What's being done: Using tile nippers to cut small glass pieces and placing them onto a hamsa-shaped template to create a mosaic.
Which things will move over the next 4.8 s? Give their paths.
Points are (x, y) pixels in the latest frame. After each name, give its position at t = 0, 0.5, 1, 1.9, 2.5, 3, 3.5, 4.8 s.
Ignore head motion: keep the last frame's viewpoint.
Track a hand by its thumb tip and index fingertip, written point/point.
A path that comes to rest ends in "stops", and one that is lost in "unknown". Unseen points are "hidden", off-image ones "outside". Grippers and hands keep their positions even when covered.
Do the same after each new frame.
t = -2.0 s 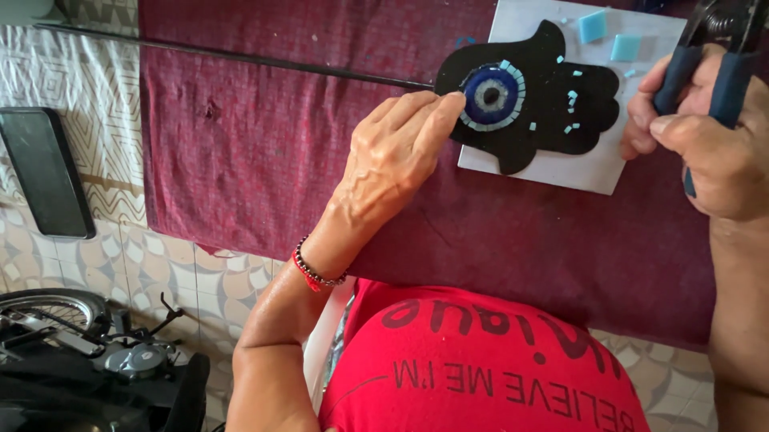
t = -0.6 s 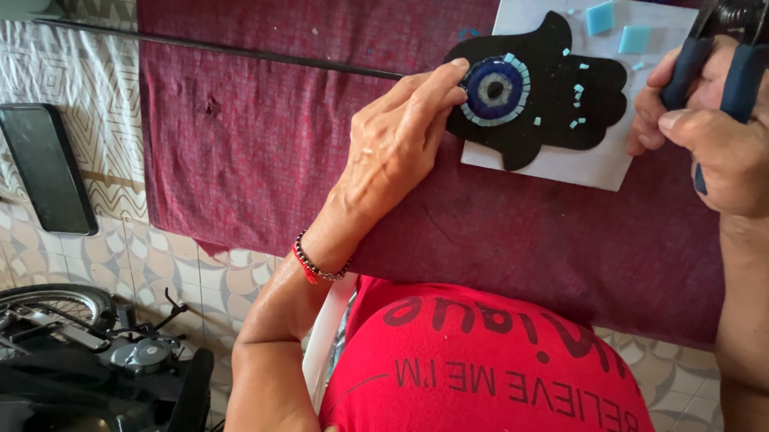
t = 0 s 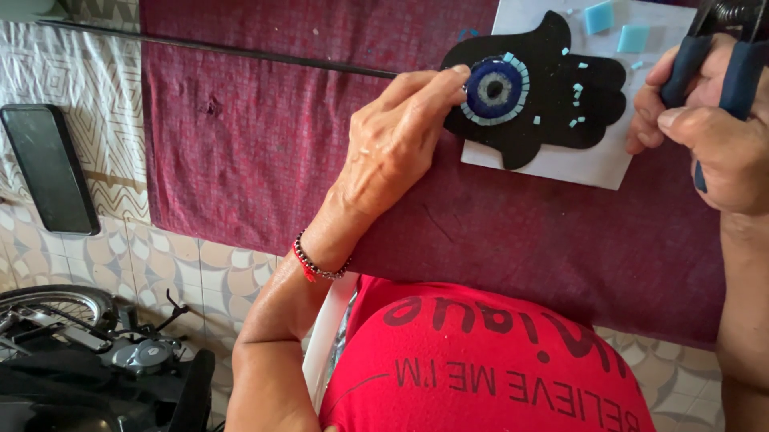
blue-handled tile nippers: (723, 46) (722, 46) (722, 46) (718, 49) (725, 53) (696, 62) (700, 65) (673, 73)
tiny light blue glass chip: (537, 120) (537, 120) (537, 120) (537, 120) (537, 120) (537, 120) hidden (464, 85)
left hand: (443, 95)/(458, 77) (446, 103)/(445, 79) (447, 105)/(448, 82) (446, 108)/(446, 84) (443, 101)/(461, 76) (544, 107)/(538, 112) (534, 117)/(520, 130) (461, 86)/(466, 91)
right hand: (671, 117)/(657, 84) (670, 119)/(659, 82) (667, 120)/(655, 82) (668, 124)/(654, 88) (666, 122)/(656, 87) (653, 91)/(656, 65) (642, 99)/(654, 71) (626, 120)/(636, 82)

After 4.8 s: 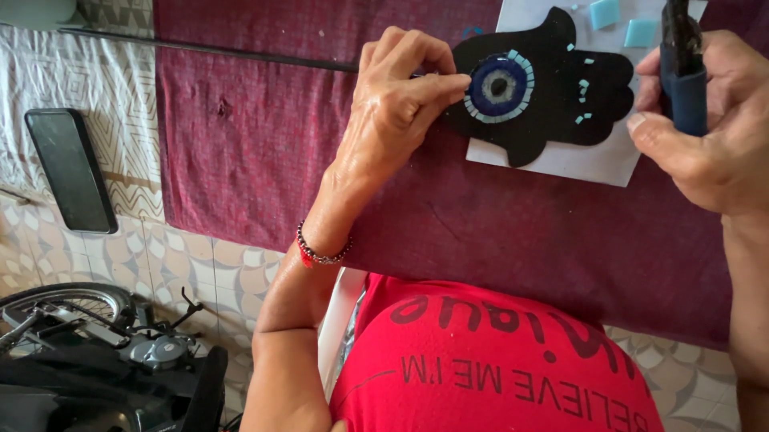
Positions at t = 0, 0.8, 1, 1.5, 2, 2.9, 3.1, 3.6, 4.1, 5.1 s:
blue-handled tile nippers: (682, 66) (574, 47) (566, 53) (564, 58) (567, 57) (565, 62) (565, 62) (581, 56) (699, 34) (755, 35)
left hand: (465, 83)/(470, 87) (441, 90)/(428, 48) (443, 90)/(444, 59) (443, 90)/(440, 51) (448, 88)/(446, 55) (442, 96)/(441, 64) (447, 95)/(448, 64) (420, 99)/(461, 62) (418, 109)/(449, 61) (425, 110)/(463, 68)
right hand: (635, 114)/(644, 75) (554, 120)/(523, 98) (544, 122)/(524, 99) (543, 124)/(527, 91) (546, 125)/(532, 89) (548, 126)/(530, 88) (546, 126)/(529, 88) (557, 120)/(543, 80) (683, 75)/(644, 57) (699, 71)/(653, 58)

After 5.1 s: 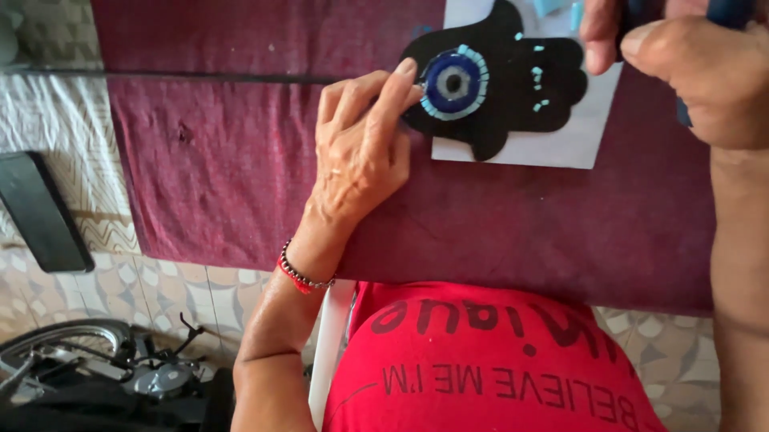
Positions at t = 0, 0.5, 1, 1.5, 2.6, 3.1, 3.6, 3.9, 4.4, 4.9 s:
blue-handled tile nippers: (685, 10) (681, 9) (688, 9) (695, 9) (691, 9) (685, 0) (641, 2) (610, 7) (624, 4) (613, 14)
tiny light blue glass chip: (536, 71) (536, 71) (536, 71) hidden hidden (499, 55) (491, 54) (515, 69) (522, 60) (519, 68)
left hand: (380, 116)/(408, 71) (502, 54)/(515, 46) (521, 53)/(522, 63) (528, 64)/(520, 88) (524, 70)/(517, 86) (501, 50)/(495, 57) (485, 51)/(484, 61) (511, 74)/(508, 71) (510, 74)/(506, 56) (502, 80)/(510, 74)
right hand: (637, 51)/(592, 42) (602, 2)/(588, 48) unknown

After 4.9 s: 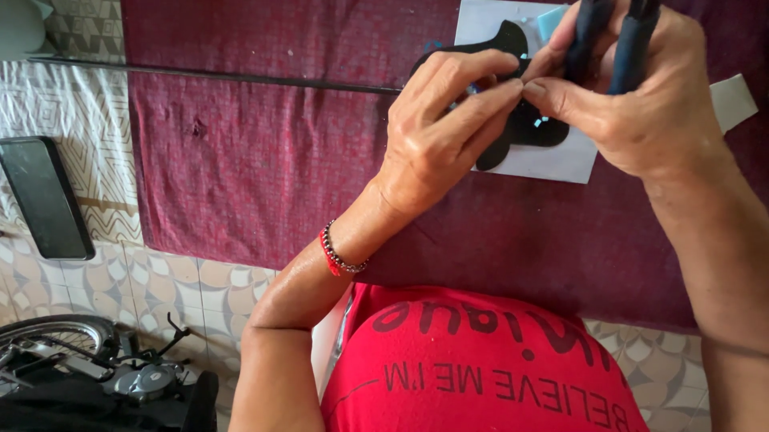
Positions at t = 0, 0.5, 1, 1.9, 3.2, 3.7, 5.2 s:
blue-handled tile nippers: (610, 38) (569, 75) (543, 110) (538, 110) (619, 39) (645, 36) (623, 47)
tiny light blue glass chip: (523, 84) (475, 58) (476, 53) (474, 46) (472, 66) hidden hidden
light blue square glass tile: (581, 43) (581, 43) (581, 43) (581, 43) (581, 43) (581, 43) outside
left hand: (508, 92)/(516, 87) (469, 62)/(473, 68) (469, 60)/(474, 64) (468, 58)/(474, 60) (466, 67)/(468, 69) (484, 78)/(486, 81) (557, 17)/outside
right hand: (516, 88)/(548, 59) (555, 155)/(533, 153) (545, 197)/(519, 184) (548, 198)/(510, 179) (597, 110)/(606, 64) (611, 99)/(608, 58) (598, 139)/(576, 121)

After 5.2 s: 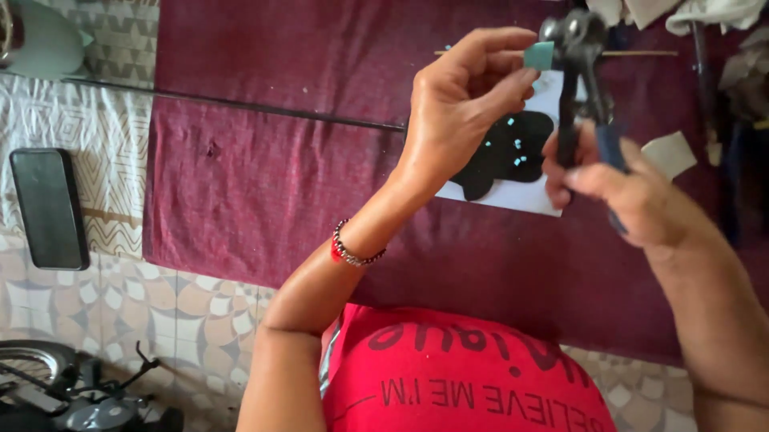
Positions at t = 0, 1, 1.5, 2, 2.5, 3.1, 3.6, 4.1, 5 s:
blue-handled tile nippers: (585, 102) (549, 131) (549, 130) (549, 136) (548, 134) (547, 139) (546, 138) (546, 139) (565, 144)
light blue square glass tile: (540, 55) (504, 70) (506, 71) (515, 68) (513, 70) (514, 74) (513, 72) (514, 73) (537, 59)
left hand: (532, 75)/(533, 47) (501, 86)/(505, 63) (503, 84)/(509, 66) (524, 99)/(521, 34) (520, 95)/(519, 44) (520, 95)/(520, 47) (520, 93)/(522, 48) (522, 94)/(522, 46) (514, 68)/(541, 39)
right hand: (568, 175)/(550, 159) (553, 200)/(530, 185) (552, 203)/(533, 188) (548, 213)/(523, 195) (548, 214)/(521, 196) (546, 217)/(515, 198) (544, 216)/(517, 199) (532, 212)/(524, 202) (567, 221)/(529, 214)

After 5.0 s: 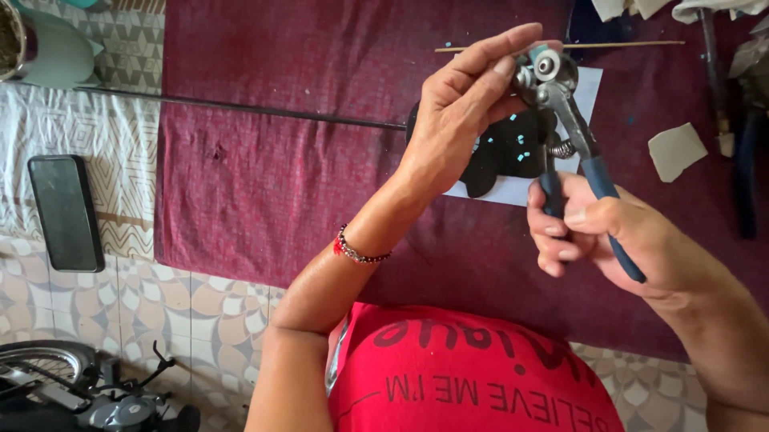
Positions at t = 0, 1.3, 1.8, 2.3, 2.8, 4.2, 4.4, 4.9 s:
blue-handled tile nippers: (567, 138) (576, 130) (565, 132) (564, 133) (550, 144) (628, 90) (631, 86) (612, 97)
light blue square glass tile: (535, 53) (524, 65) (522, 75) (521, 76) hidden hidden hidden (563, 84)
left hand: (512, 63)/(540, 32) (524, 86)/(509, 39) (522, 81)/(504, 20) (519, 86)/(498, 17) (493, 43)/(553, 30) (504, 112)/(535, 108) (511, 110)/(537, 108) (512, 89)/(539, 86)
right hand: (570, 216)/(532, 210) (577, 212)/(540, 192) (570, 212)/(539, 195) (563, 205)/(544, 193) (542, 214)/(536, 209) (606, 174)/(583, 153) (608, 172)/(585, 151) (596, 177)/(579, 170)

